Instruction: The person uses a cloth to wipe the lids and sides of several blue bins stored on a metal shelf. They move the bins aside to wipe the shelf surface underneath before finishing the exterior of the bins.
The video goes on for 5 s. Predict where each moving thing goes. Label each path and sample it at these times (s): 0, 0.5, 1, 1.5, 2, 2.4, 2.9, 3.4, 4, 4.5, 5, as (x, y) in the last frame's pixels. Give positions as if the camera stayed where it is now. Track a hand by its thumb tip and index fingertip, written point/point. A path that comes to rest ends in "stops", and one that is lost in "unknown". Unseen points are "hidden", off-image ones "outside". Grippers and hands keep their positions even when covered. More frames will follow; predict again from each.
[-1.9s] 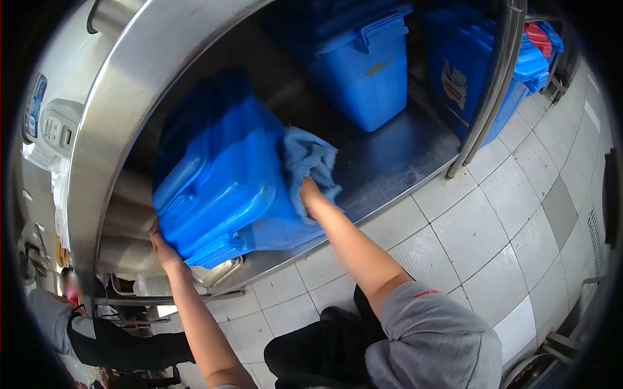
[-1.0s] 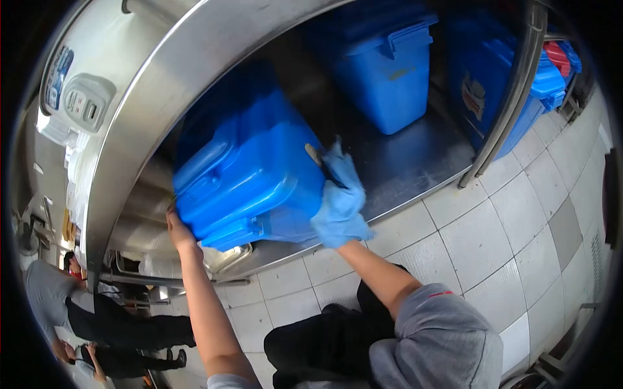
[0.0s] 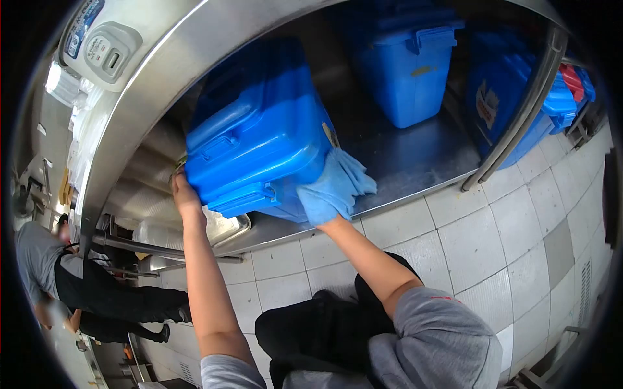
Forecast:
light blue cloth: (336, 188) (328, 180) (310, 211) (322, 217) (317, 203) (326, 204) (314, 225) (315, 225) (317, 216) (325, 210) (317, 227)
large blue lidded bin with torn label: (261, 138) (259, 136) (262, 137) (262, 136) (253, 149) (257, 150) (255, 144) (258, 140) stops
right hand: (299, 183)/(302, 175) (287, 174)/(287, 161) (282, 223)/(279, 206) (287, 223)/(286, 206) (297, 214)/(292, 200) (307, 216)/(303, 202) (296, 225)/(295, 217) (292, 220)/(289, 207) (288, 222)/(286, 212) (292, 222)/(288, 210) (291, 232)/(290, 223)

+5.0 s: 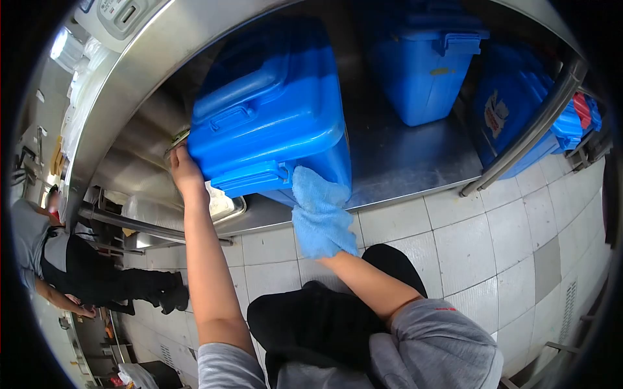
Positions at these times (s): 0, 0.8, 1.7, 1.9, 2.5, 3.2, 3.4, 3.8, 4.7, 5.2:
light blue cloth: (321, 216) (321, 210) (276, 207) (274, 210) (285, 206) (346, 110) (340, 98) (367, 175) (324, 114) (336, 134)
large blue lidded bin with torn label: (271, 117) (271, 118) (267, 120) (267, 120) (260, 121) (270, 130) (286, 113) (307, 97) (312, 105) (310, 107)
left hand: (179, 146)/(188, 139) (180, 145)/(188, 139) (180, 146)/(187, 139) (180, 146)/(187, 140) (172, 155)/(180, 149) (264, 154)/(236, 127) (276, 149)/(257, 130) (277, 150)/(263, 146) stops
right hand: (293, 218)/(292, 209) (295, 215)/(292, 203) (243, 215)/(236, 205) (249, 211)/(240, 198) (261, 207)/(247, 195) (335, 78)/(339, 77) (331, 92)/(333, 86) (346, 155)/(348, 146) (332, 127)/(333, 112) (330, 123)/(327, 113)

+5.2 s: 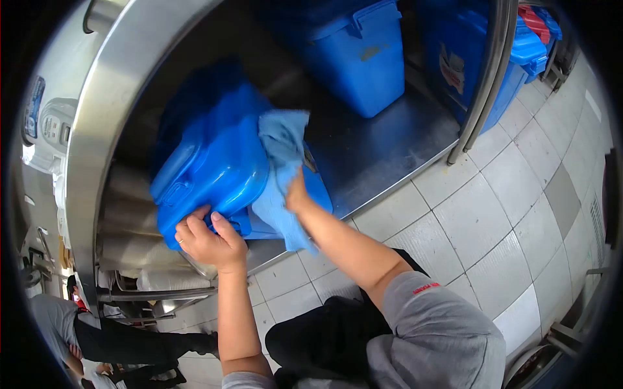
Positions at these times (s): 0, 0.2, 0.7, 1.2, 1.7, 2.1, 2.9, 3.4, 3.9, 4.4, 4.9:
light blue cloth: (281, 165) (289, 153) (282, 153) (305, 209) (298, 204) (296, 199) (294, 197) (295, 174) (294, 160) (270, 130) (252, 230)
large blue lidded bin with torn label: (232, 160) (225, 161) (221, 162) (219, 166) (209, 170) (205, 172) (204, 174) (212, 167) (206, 186) (208, 199) (218, 181)
left hand: (217, 212)/(206, 208) (217, 212)/(207, 209) (217, 212)/(206, 208) (216, 213)/(206, 209) (215, 214)/(206, 209) (215, 214)/(206, 209) (214, 214)/(206, 210) (217, 213)/(207, 209) (219, 224)/(185, 211) (181, 245)/(199, 230) (156, 244)/(171, 227)
right hand: (270, 158)/(266, 148) (263, 162)/(261, 153) (254, 134)/(254, 130) (281, 204)/(281, 204) (276, 216)/(275, 211) (273, 219)/(269, 211) (259, 207)/(259, 194) (274, 193)/(273, 183) (282, 123)/(261, 123) (240, 110)/(241, 111) (253, 219)/(238, 209)

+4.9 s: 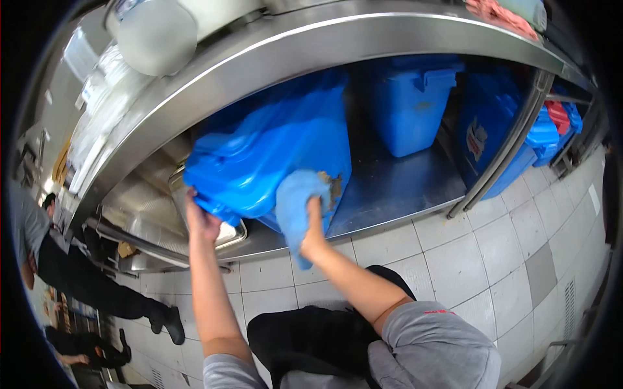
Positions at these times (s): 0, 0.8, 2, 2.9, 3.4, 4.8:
light blue cloth: (297, 204) (347, 134) (345, 119) (342, 137) (346, 146) (340, 141)
left hand: (191, 185)/(208, 178) (178, 174)/(198, 168) stops
right hand: (305, 194)/(289, 184) (318, 131)/(328, 121) (338, 98)/(349, 90) (321, 134)/(326, 126) (334, 131)/(338, 127) (336, 115)/(336, 107)

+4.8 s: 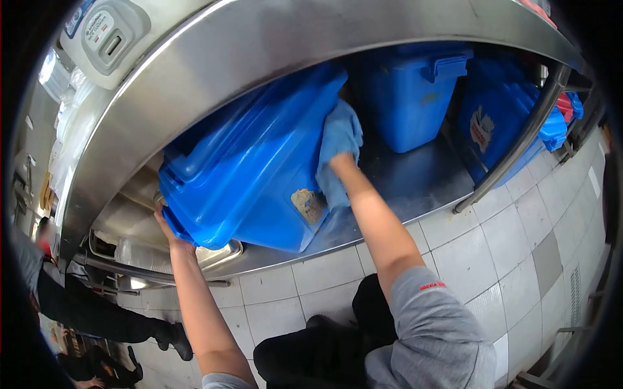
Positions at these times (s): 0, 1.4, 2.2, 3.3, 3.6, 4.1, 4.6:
light blue cloth: (340, 144) (341, 143) (334, 143) (357, 124) (340, 139) (361, 152) (351, 141)
right hand: (333, 113)/(333, 104) (324, 133)/(322, 112) (324, 112)/(334, 99) (342, 124)/(332, 123) (344, 108)/(336, 108) (346, 126)/(336, 130) (344, 127)/(339, 131)

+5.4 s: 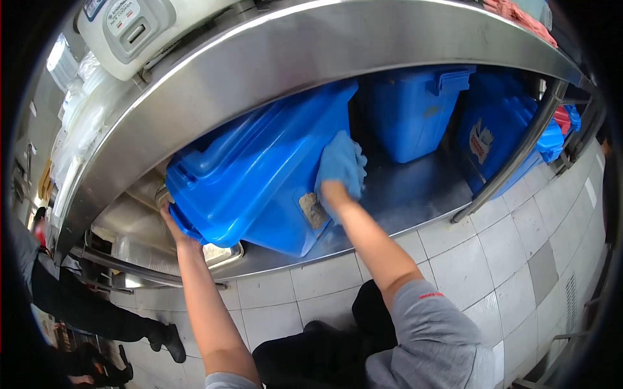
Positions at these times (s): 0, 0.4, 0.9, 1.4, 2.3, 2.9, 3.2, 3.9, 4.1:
light blue cloth: (342, 167) (345, 159) (352, 162) (356, 163) (345, 205) (349, 195) (353, 196) (354, 179) (357, 188)
right hand: (336, 138)/(346, 139) (344, 132)/(347, 136) (337, 150)/(346, 141) (339, 159)/(340, 144) (327, 182)/(336, 175) (336, 185)/(344, 172) (332, 183)/(337, 172) (335, 190)/(337, 179) (339, 186)/(341, 181)

